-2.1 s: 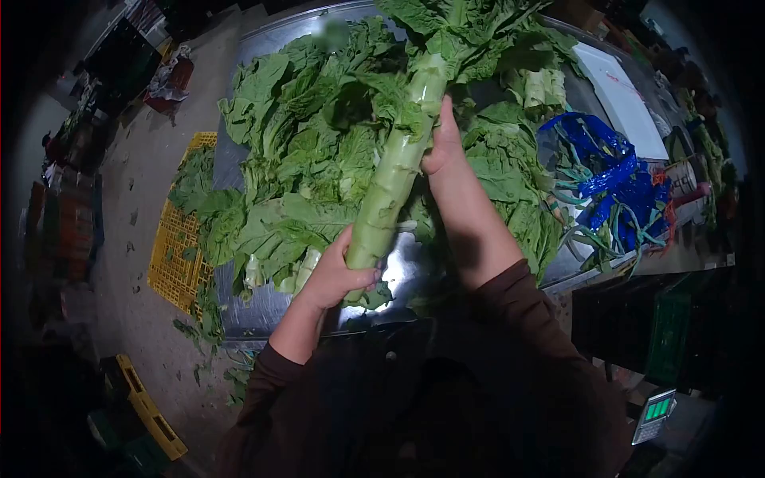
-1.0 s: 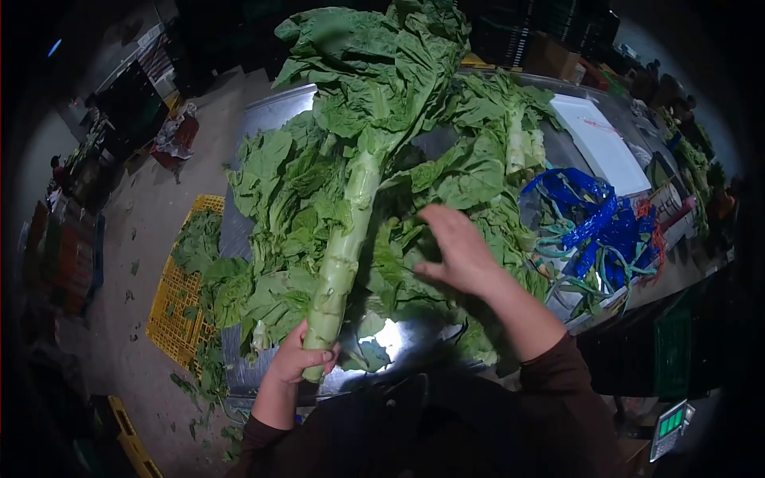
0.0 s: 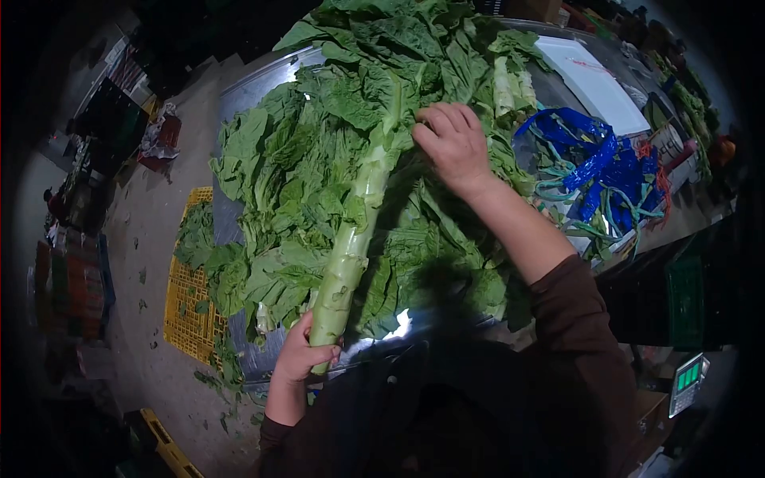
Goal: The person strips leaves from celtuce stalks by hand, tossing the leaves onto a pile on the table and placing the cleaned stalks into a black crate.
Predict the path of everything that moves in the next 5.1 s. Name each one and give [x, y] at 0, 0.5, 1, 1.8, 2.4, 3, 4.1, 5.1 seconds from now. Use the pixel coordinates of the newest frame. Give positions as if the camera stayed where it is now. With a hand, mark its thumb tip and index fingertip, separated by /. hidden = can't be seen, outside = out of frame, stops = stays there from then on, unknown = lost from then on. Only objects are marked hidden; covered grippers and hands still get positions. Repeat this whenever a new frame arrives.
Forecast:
long slender celtuce stalk: [371, 185] [353, 171] [390, 192] [395, 190] [361, 172] [357, 189] [449, 155] [582, 449]
broad green celtuce leaf: hidden hidden hidden [483, 179] [419, 238] hidden hidden hidden
left hand: [338, 350]/[336, 315] [340, 317]/[310, 284] [363, 333]/[344, 298] [339, 327]/[322, 300] [290, 314]/[274, 292] [292, 317]/[278, 293] [332, 334]/[340, 285] [566, 418]/[581, 413]
right hand: [423, 136]/[422, 130] [380, 207]/[386, 182] [384, 197]/[368, 190] [411, 190]/[412, 188] [448, 139]/[462, 130] [409, 244]/[412, 249] [498, 315]/[510, 275] [585, 456]/[585, 444]

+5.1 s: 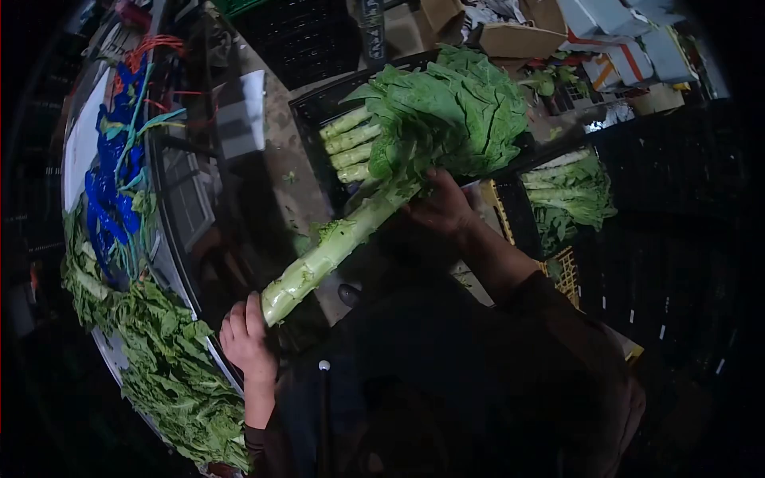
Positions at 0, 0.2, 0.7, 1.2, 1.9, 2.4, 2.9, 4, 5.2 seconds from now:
long slender celtuce stalk: [380, 206] [412, 205] [447, 170] [392, 144] [389, 144] [392, 142] [391, 129] [433, 92] [397, 128]
left hand: [258, 315]/[251, 292] [290, 285]/[292, 255] [366, 248]/[362, 224] [362, 215]/[356, 200] [363, 205]/[349, 188] [320, 195]/[309, 175] [320, 169]/[307, 138] [348, 167]/[309, 153] [332, 192]/[323, 184]
right hand: [427, 168]/[404, 166] [463, 182]/[441, 181] [491, 149]/[492, 142] [413, 141]/[394, 120] [404, 133]/[390, 130] [423, 136]/[406, 125] [443, 131]/[431, 116] [460, 145]/[458, 124] [425, 143]/[418, 118]

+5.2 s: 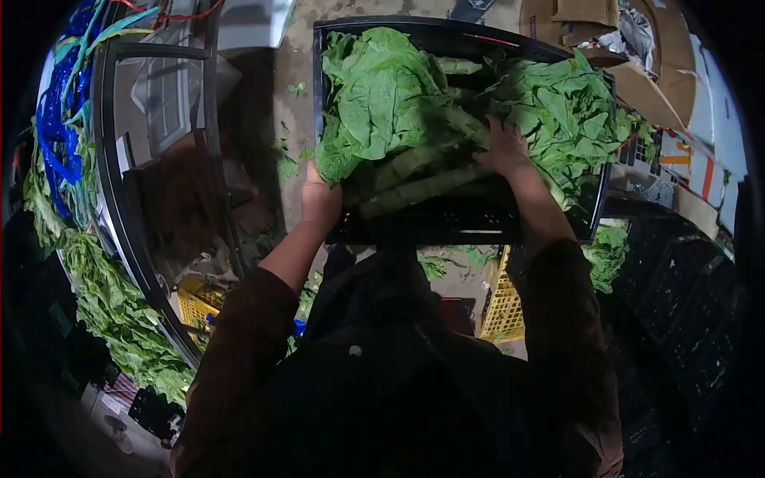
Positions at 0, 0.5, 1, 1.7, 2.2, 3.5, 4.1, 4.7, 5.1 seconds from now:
long slender celtuce stalk: [460, 122] [361, 120] [257, 151] [369, 127] [381, 149] hidden hidden hidden hidden
thick pale celtuce stalk: hidden hidden hidden hidden hidden [158, 384] [148, 381] [135, 387] [132, 386]
left hand: [335, 176]/[327, 159] [335, 174]/[327, 162] [336, 190]/[305, 150] [381, 146]/[352, 116] [369, 235]/[361, 202] [196, 394]/[179, 397] [176, 411]/[163, 411] [169, 407]/[163, 405] [171, 416]/[164, 402]
right hand: [482, 150]/[490, 114] [367, 39]/[358, 25] [362, 60]/[360, 50] [330, 96]/[326, 91] [346, 139]/[346, 134] [145, 345]/[136, 341] [144, 382]/[151, 382] [129, 397]/[143, 399] [108, 366]/[119, 363]

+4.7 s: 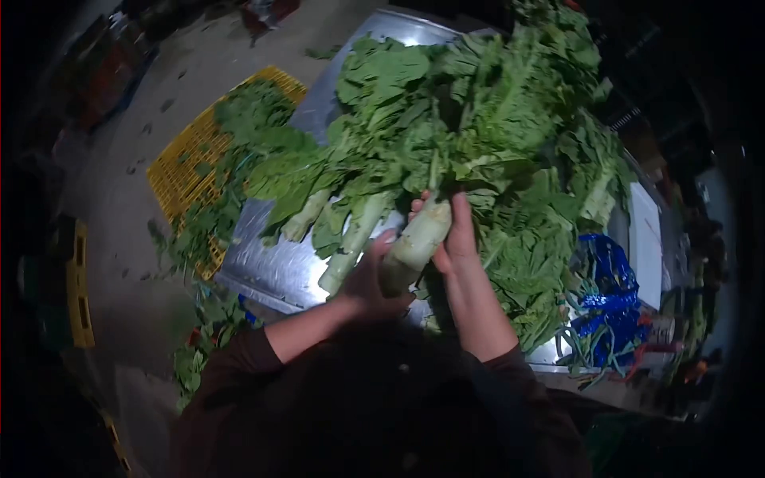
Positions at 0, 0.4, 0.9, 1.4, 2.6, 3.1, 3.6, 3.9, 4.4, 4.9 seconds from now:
thick pale celtuce stalk: [445, 191] [447, 181] [460, 194] [455, 205] [455, 205] [446, 212] [454, 203] [457, 203] [484, 216] [466, 190]
left hand: [409, 298]/[389, 234] [403, 304]/[404, 264] [406, 293]/[398, 244] [407, 281]/[404, 246] [419, 284]/[413, 249] [422, 283]/[421, 262] [425, 280]/[418, 248] [422, 285]/[420, 248] [417, 298]/[420, 263] [415, 279]/[414, 249]
right hand: [461, 187]/[426, 197] [503, 186]/[476, 183] [505, 155]/[480, 151] [514, 175]/[484, 166] [495, 195]/[488, 193] [471, 207]/[475, 200] [496, 266]/[511, 267] [483, 204]/[539, 187] [434, 214]/[445, 205] [511, 226]/[513, 225]

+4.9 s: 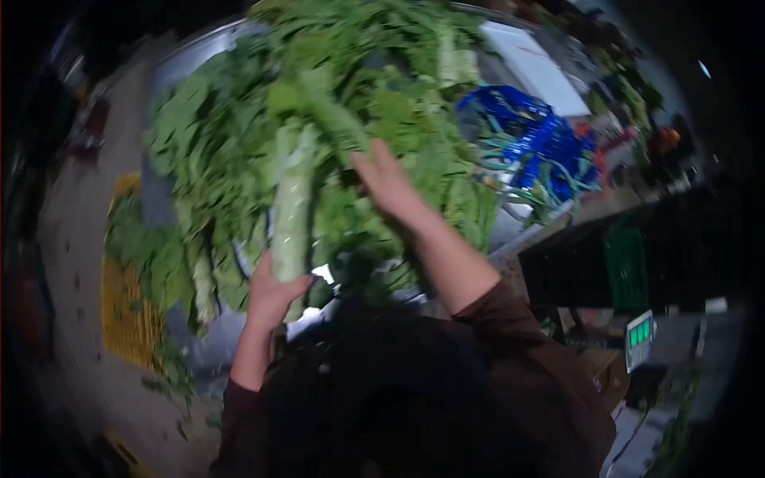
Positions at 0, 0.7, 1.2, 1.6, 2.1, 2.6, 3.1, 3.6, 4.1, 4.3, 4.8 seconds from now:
thick pale celtuce stalk: [296, 161] [309, 174] [299, 156] [306, 156] [343, 178] [313, 168] [339, 177] [339, 172] [336, 188] [330, 204] [331, 225]
long green celtuce leaf: hidden hidden hidden hidden hidden hidden hidden hidden hidden [407, 115] [412, 149]
left hand: [308, 279]/[290, 253] [337, 296]/[311, 253] [318, 285]/[289, 254] [318, 300]/[298, 255] [309, 335]/[324, 289] [306, 323]/[294, 268] [315, 332]/[298, 272] [292, 343]/[307, 285] [305, 331]/[285, 273] [297, 338]/[275, 291] [305, 347]/[284, 306]
right hand: [349, 164]/[358, 157] [309, 155]/[303, 163] [322, 146]/[298, 154] [346, 123]/[300, 129] [310, 158]/[299, 171] [396, 115]/[343, 117] [357, 132]/[330, 134] [338, 126]/[320, 140] [334, 238]/[327, 221] [389, 166]/[389, 176] [396, 179]/[405, 194]

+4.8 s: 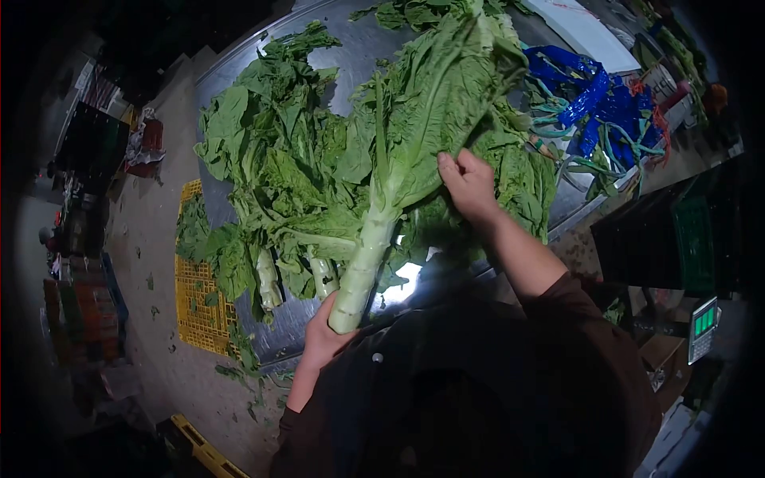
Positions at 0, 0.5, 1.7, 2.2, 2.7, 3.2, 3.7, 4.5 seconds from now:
thick pale celtuce stalk: [382, 209] [354, 182] [327, 195] [310, 203] [321, 207] [333, 209] [317, 205] [321, 198]
long green celtuce leaf: [448, 125] [506, 158] [466, 190] hidden hidden hidden hidden hidden
left hand: [360, 329]/[341, 290] [362, 326]/[348, 286] [307, 362]/[330, 327] [294, 351]/[330, 321] [287, 344]/[338, 319] [348, 338]/[329, 308] [340, 353]/[325, 316] [342, 343]/[310, 308]
right hand: [435, 158]/[448, 172] [471, 166]/[463, 170] [396, 130]/[410, 107] [391, 147]/[380, 124] [361, 122]/[372, 136] [336, 146]/[352, 161] [328, 116]/[351, 124] [342, 114]/[345, 124]

